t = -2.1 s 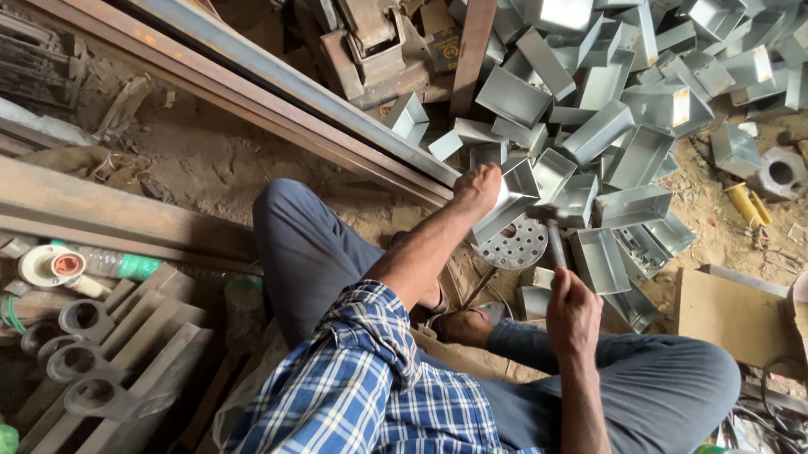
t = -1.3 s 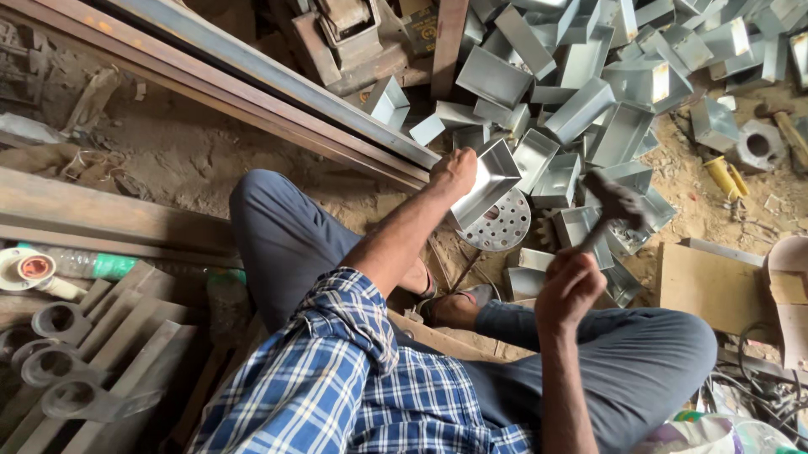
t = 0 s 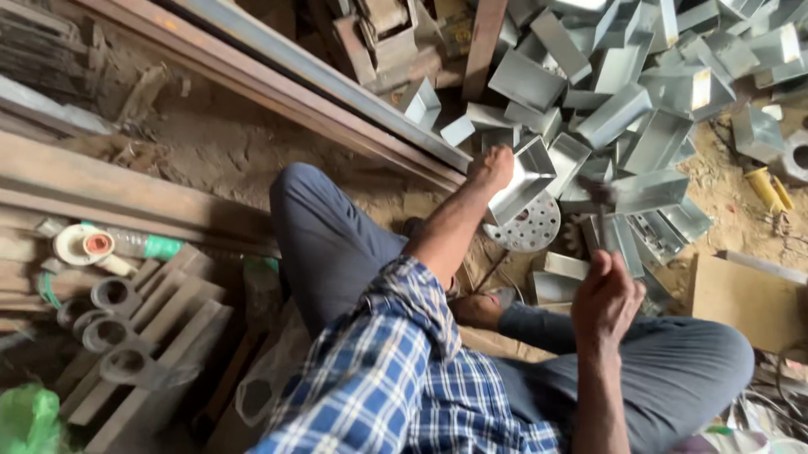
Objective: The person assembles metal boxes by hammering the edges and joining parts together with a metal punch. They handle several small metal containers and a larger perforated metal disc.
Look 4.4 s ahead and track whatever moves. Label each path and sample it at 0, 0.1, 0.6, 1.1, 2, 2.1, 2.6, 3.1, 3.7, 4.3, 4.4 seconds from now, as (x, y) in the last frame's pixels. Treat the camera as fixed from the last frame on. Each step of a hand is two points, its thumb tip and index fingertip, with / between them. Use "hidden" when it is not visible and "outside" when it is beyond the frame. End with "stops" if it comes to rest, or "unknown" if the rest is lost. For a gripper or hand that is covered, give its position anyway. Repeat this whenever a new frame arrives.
hammer: (603, 212) (634, 225) (636, 217) (600, 223) (599, 213) (573, 220) (588, 224) (563, 228) (595, 216) (530, 181) (529, 183)
open sheet-metal box: (523, 180) (521, 183) (524, 184) (512, 178) (525, 184) (525, 181) (524, 183) (525, 180) (515, 197) (510, 220) (509, 223)
left hand: (501, 164)/(499, 162) (503, 161)/(501, 162) (504, 156)/(498, 165) (490, 154)/(488, 158) (506, 167)/(499, 169) (505, 168)/(499, 168) (507, 162)/(504, 167) (506, 160)/(504, 164) (504, 192)/(496, 184) (507, 206)/(499, 213) (505, 204)/(488, 199)
right hand: (594, 256)/(584, 268) (618, 253)/(605, 278) (619, 252)/(604, 271) (594, 257)/(580, 283) (588, 249)/(577, 276) (581, 251)/(567, 263) (588, 251)/(578, 271) (575, 249)/(567, 267) (573, 256)/(567, 273) (533, 229)/(531, 211) (528, 235)/(535, 223)

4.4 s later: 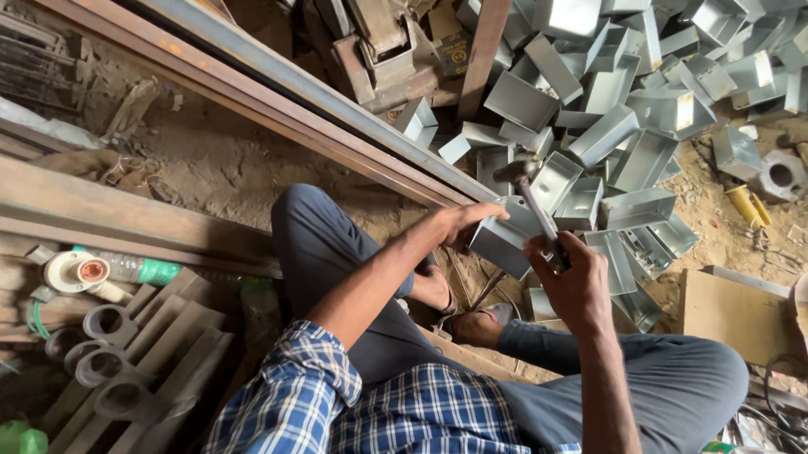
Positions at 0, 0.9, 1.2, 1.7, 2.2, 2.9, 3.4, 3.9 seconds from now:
hammer: (532, 199) (616, 179) (590, 219) (573, 249) (587, 228) (662, 262) (638, 235) (724, 198)
open sheet-metal box: (509, 237) (527, 218) (511, 185) (522, 198) stops
left hand: (503, 218)/(484, 212) (546, 256)/(500, 178) (526, 226)/(506, 163) (528, 233)/(511, 172) (527, 233)/(512, 174) (522, 228)/(505, 168) stops
right hand: (530, 251)/(537, 239) (558, 222)/(575, 223) (580, 263)/(573, 263) (582, 293)/(592, 266) (588, 282)/(607, 246) (593, 284)/(593, 278) (579, 273)/(583, 270) (667, 244)/(650, 260)

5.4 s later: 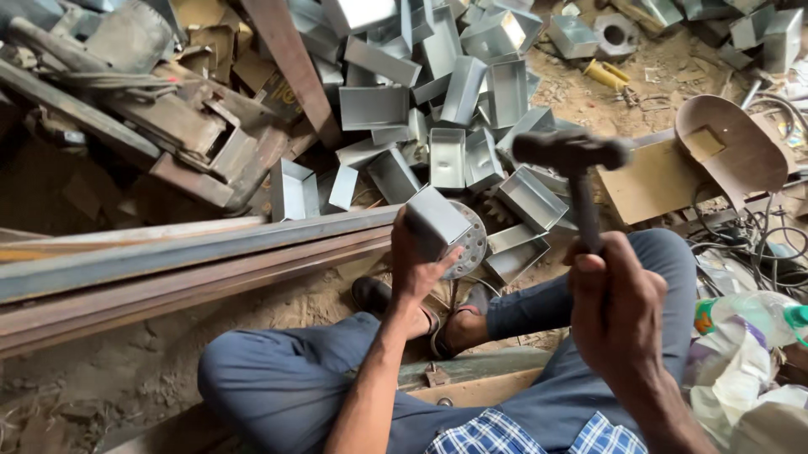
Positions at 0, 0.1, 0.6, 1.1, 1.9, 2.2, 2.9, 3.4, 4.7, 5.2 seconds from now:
hammer: (579, 183) (599, 179) (541, 209) (491, 209) (442, 221) (464, 185) (428, 216) (429, 186) (536, 184) (513, 224)
open sheet-metal box: (436, 223) (435, 222) (426, 222) (426, 272) (433, 267) (431, 262) (425, 271) (425, 264) (446, 227) (441, 226)
left hand: (461, 249)/(412, 206) (464, 248)/(414, 204) (460, 251)/(406, 206) (422, 250)/(414, 237) (422, 248)/(417, 238) (419, 245)/(413, 235) (416, 245)/(418, 240) (417, 247)/(420, 241) (462, 249)/(418, 215) (458, 248)/(411, 214)
right hand: (580, 251)/(572, 256) (583, 251)/(576, 261) (553, 262)/(553, 238) (520, 272)/(511, 223) (469, 264)/(452, 223) (478, 251)/(471, 208) (460, 256)/(442, 214) (459, 252)/(445, 209) (542, 247)/(557, 204) (522, 266)/(522, 230)

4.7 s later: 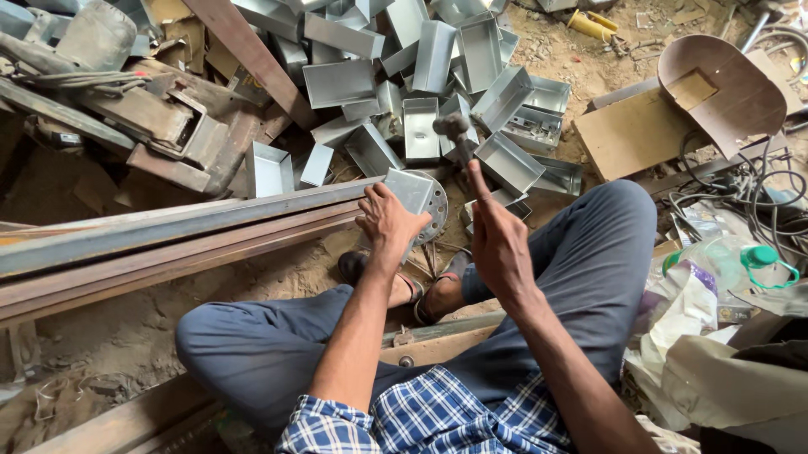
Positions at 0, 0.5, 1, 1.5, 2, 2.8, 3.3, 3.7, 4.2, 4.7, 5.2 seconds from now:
hammer: (461, 146) (463, 190) (454, 189) (436, 181) (450, 155) (399, 203) (382, 188) (370, 183) (360, 211) (354, 188) (366, 182)
open sheet-metal box: (407, 198) (401, 197) (372, 194) (380, 200) (380, 195) (390, 248) (384, 248) (382, 246) (385, 248) (378, 247) (375, 247)
left hand: (423, 218)/(379, 189) (419, 218)/(371, 188) (405, 213)/(333, 187) (411, 221)/(348, 188) (410, 220)/(346, 188) (379, 224)/(377, 224) (368, 223)/(380, 232) (367, 220)/(378, 228) (370, 223)/(384, 235) (362, 225)/(380, 231) (365, 225)/(378, 228)
right hand: (475, 208)/(478, 164) (474, 230)/(472, 195) (469, 231)/(466, 193) (464, 243)/(451, 199) (463, 226)/(457, 179) (439, 247)/(414, 207) (417, 233)/(395, 198) (410, 232)/(387, 197) (394, 238)/(372, 204) (392, 236)/(372, 208) (402, 229)/(384, 199)

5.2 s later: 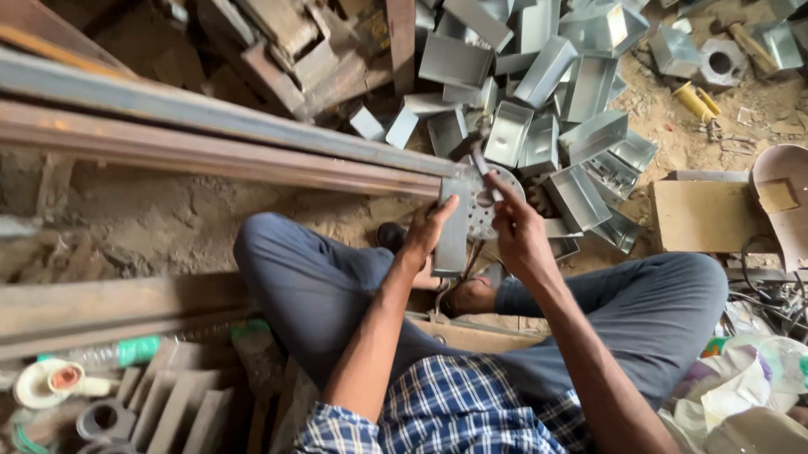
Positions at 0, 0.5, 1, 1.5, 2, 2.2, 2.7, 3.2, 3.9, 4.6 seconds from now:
hammer: (480, 161) (528, 215) (505, 225) (497, 219) (499, 228) (500, 228) (497, 224) (518, 163) (527, 143) (507, 183)
open sheet-metal box: (451, 226) (455, 200) (455, 201) (456, 228) (457, 240) (457, 237) (454, 232) stops
left hand: (453, 201)/(458, 209) (482, 223)/(426, 178) (482, 225)/(424, 183) (460, 210)/(454, 202) (452, 214)/(448, 215) (456, 217)/(450, 214) (461, 220)/(451, 211) (463, 217)/(458, 205) (463, 221)/(446, 219) (462, 217)/(458, 208)
right hand: (495, 217)/(489, 184) (536, 247)/(539, 226) (512, 259)/(530, 218) (502, 254)/(530, 217) (506, 256)/(510, 271) (505, 255)/(499, 262) (503, 253)/(504, 261) (531, 214)/(532, 233) (521, 205)/(521, 213) (512, 230)/(521, 238)

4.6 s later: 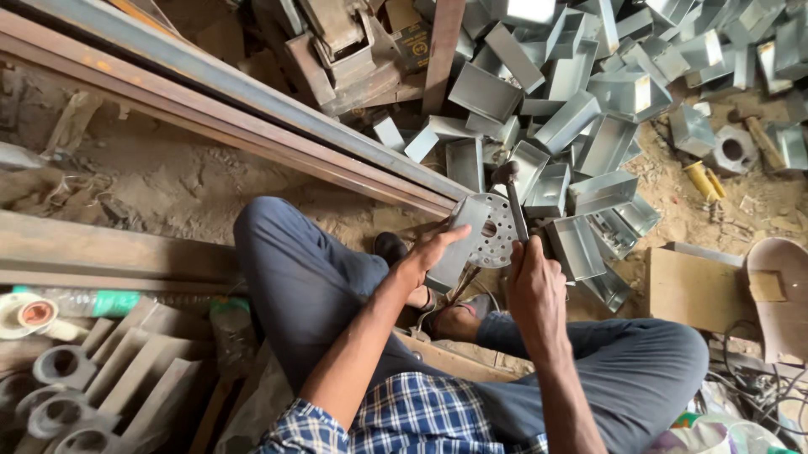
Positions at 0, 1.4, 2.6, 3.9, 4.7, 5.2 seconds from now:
hammer: (514, 204) (494, 248) (487, 253) (492, 249) stops
left hand: (464, 230)/(460, 223) (461, 231)/(455, 228) (449, 239)/(447, 238) (464, 232)/(463, 237) stops
right hand: (511, 250)/(518, 259) (490, 278)/(490, 288) (484, 276)/(526, 247) (491, 273)/(526, 249) stops

